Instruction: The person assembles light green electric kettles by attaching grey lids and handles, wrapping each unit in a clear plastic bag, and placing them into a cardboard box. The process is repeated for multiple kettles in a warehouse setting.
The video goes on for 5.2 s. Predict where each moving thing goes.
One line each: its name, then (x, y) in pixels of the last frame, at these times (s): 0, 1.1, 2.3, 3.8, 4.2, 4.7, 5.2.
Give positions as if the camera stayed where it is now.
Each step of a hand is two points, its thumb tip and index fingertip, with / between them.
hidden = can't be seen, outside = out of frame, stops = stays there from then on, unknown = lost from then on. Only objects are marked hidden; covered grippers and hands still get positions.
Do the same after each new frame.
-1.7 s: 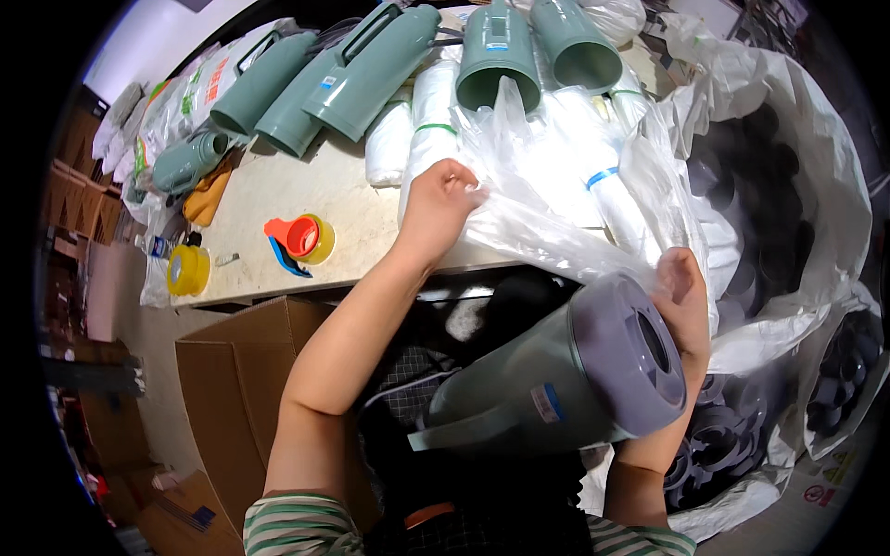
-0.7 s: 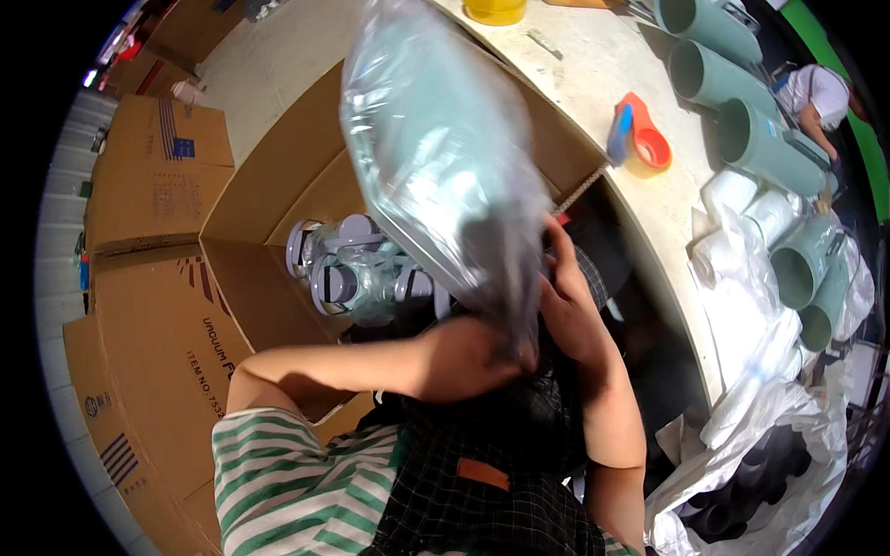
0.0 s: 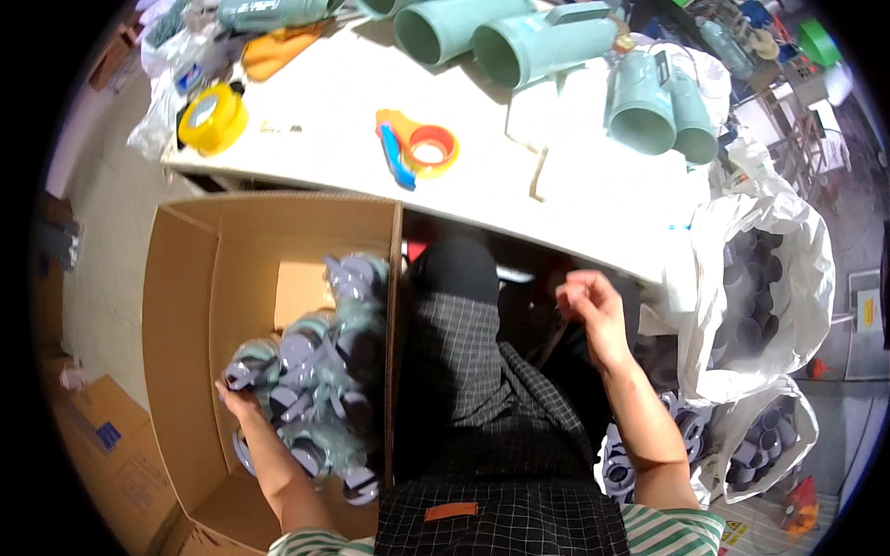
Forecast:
green kettle body: (542, 44) (558, 353) (455, 228) (520, 376) (513, 372) (509, 344) (514, 339)
grey round kettle base: hidden hidden hidden (709, 305) (691, 299) (680, 280) (674, 284)
left hand: (216, 376)/(229, 363) (670, 408)/(701, 332) (429, 189)/(424, 153) (724, 347)/(680, 229) (658, 348)/(700, 271) (681, 265)/(667, 252) (686, 250)/(664, 253)
right hand: (570, 291)/(570, 280) (686, 301)/(666, 276) (698, 367)/(708, 321) (745, 352)/(710, 279) (670, 347)/(719, 307) (657, 310)/(699, 279) (656, 293)/(690, 276)

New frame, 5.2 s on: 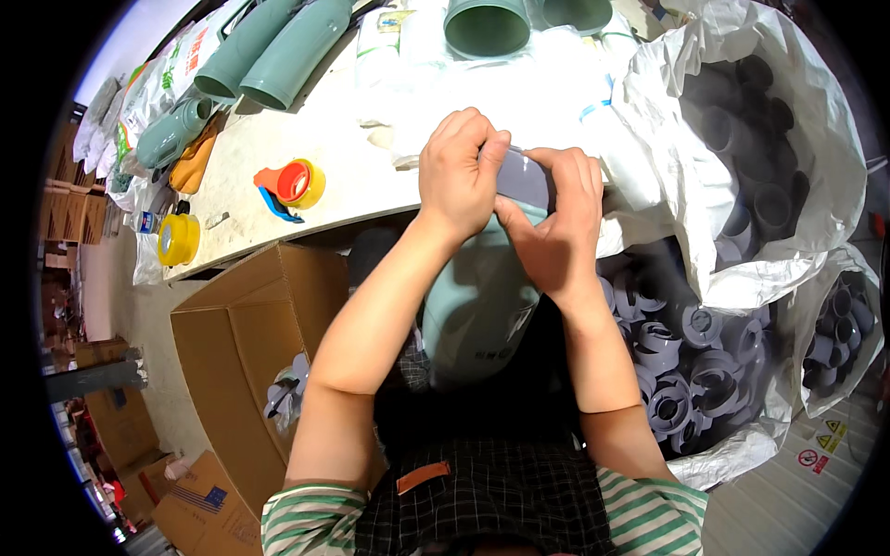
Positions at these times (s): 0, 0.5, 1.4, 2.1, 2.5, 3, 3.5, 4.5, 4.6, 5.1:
green kettle body: (480, 295) (485, 289) (519, 352) (500, 334) (541, 332) (566, 278) (564, 272) (235, 371) (219, 370) (318, 312)
grey cup-shaped lid: hidden hidden hidden hidden hidden hidden hidden (314, 335) (277, 321) (289, 318)
grey round kettle base: (517, 181) (521, 183) (634, 325) (612, 288) (649, 276) (651, 196) (640, 181) (162, 385) (173, 391) hidden
clear plastic bag: hidden (506, 104) (506, 104) (452, 170) (466, 169) (446, 114) (453, 95) (229, 370) (219, 367) (318, 312)
left hand: (502, 133)/(487, 152) (464, 112)/(488, 158) (548, 140)/(542, 133) (536, 170)/(548, 184) (526, 192)/(542, 187) (501, 181)/(514, 164) (487, 120)/(492, 107) (341, 403)/(338, 373) (286, 365)/(273, 334) (269, 328)/(278, 311)
right hand: (499, 203)/(529, 159) (514, 218)/(551, 175) (709, 300)/(688, 301) (567, 177)/(560, 181) (590, 188)/(589, 184) (687, 190)/(695, 168) (648, 178)/(659, 155) (301, 363)/(293, 312) (296, 353)/(286, 312) (476, 183)/(484, 168)

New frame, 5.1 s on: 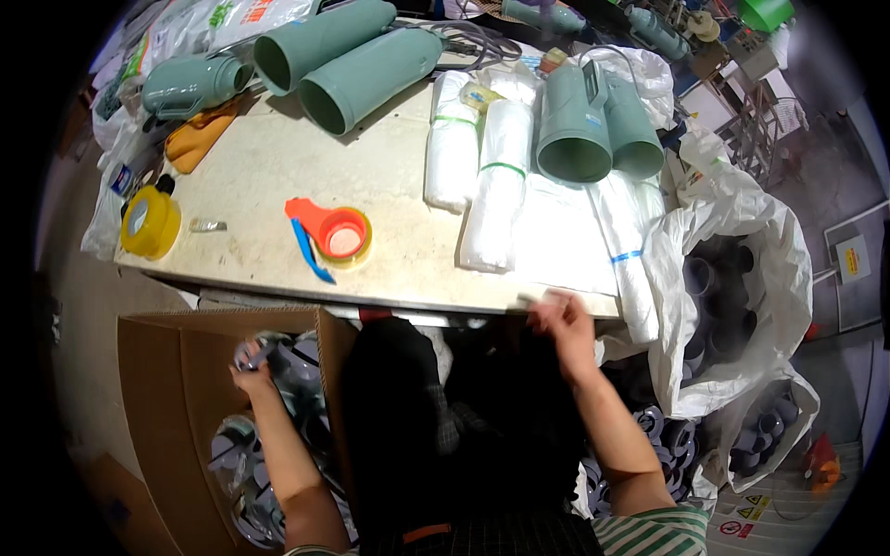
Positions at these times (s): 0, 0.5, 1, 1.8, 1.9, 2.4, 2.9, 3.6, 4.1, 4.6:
green kettle body: (573, 122) (634, 136) (670, 422) (378, 333) (399, 301) (508, 333) (535, 384) (455, 407) (480, 380) (569, 399)
grey cup-shaped lid: hidden hidden hidden (686, 294) (686, 311) (667, 329) (694, 375) (578, 452) hidden hidden
grey round kettle base: hidden hidden hidden hidden hidden hidden hidden hidden (532, 382) (662, 354)
left hand: (227, 361)/(240, 344) (210, 390)/(209, 384) (667, 451)/(706, 386) (286, 331)/(298, 308) (307, 324)/(323, 300) (355, 374)/(365, 348) (384, 389)/(395, 374) (401, 434)/(407, 337) (521, 284)/(512, 295) (628, 340)/(611, 268)
right hand: (544, 309)/(549, 296) (675, 180)/(682, 163) (682, 362)/(671, 348) (694, 315)/(697, 310) (695, 328)/(695, 323) (663, 371)/(688, 342) (706, 393)/(716, 338) (577, 422)/(581, 407) (550, 386)/(556, 381) (654, 386)/(675, 347)

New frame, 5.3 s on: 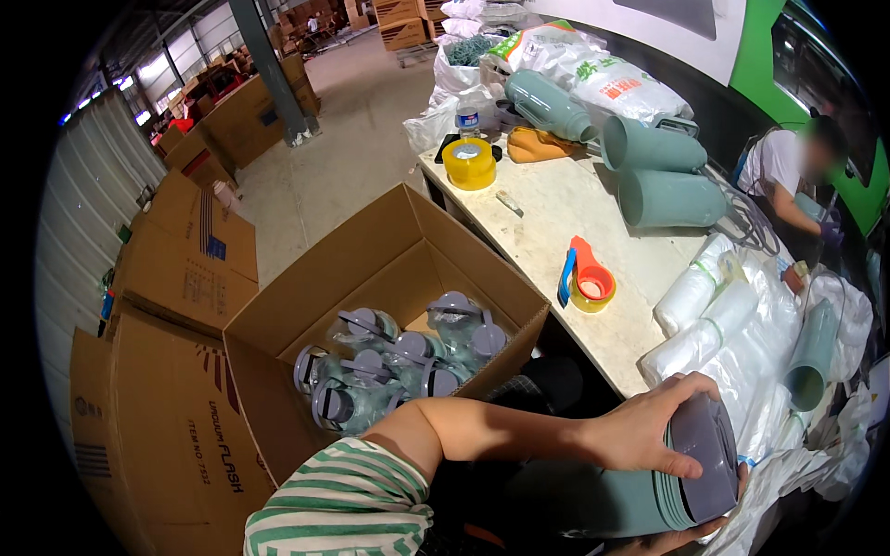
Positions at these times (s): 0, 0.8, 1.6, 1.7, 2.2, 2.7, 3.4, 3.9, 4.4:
green kettle body: (598, 498) (598, 487) (590, 526) (587, 543) (624, 520) (595, 506) (625, 493) (416, 294) (392, 315)
grey cup-shaped lid: hidden hidden (554, 484) hidden hidden hidden hidden (470, 361) (380, 304)
grey round kettle base: (705, 456) (700, 455) outside outside outside (642, 546) (708, 506) (388, 206) hidden
clear plastic bag: (751, 354) (751, 354) (751, 354) (751, 354) (708, 419) (730, 435) (666, 487) (407, 286) (393, 317)
left hand: (678, 478)/(711, 390) (710, 437)/(702, 416) (617, 439)/(613, 449) (643, 493)/(635, 499) (712, 401)/(702, 404) (712, 459)/(695, 468) (547, 477)/(547, 469) (449, 472)/(466, 463) (367, 311)/(372, 314)
right hand: (732, 523)/(742, 464) (678, 462)/(717, 452) outside outside (712, 555)/(697, 551) (694, 481)/(699, 471) (594, 537)/(616, 533) (470, 378)/(507, 331) (570, 475)/(571, 469)

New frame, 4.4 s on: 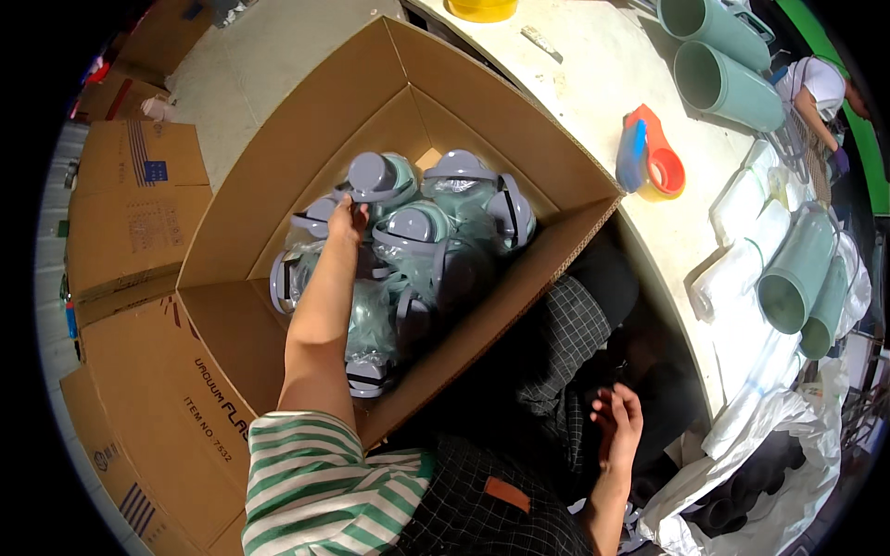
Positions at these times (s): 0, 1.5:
green kettle body: (385, 185) (420, 164)
grey cup-shaped lid: (369, 174) (405, 157)
clear plastic bag: (388, 189) (426, 166)
left hand: (353, 186)/(360, 187) (407, 177)/(416, 168)
right hand: (618, 397)/(616, 386) (591, 389)/(593, 386)

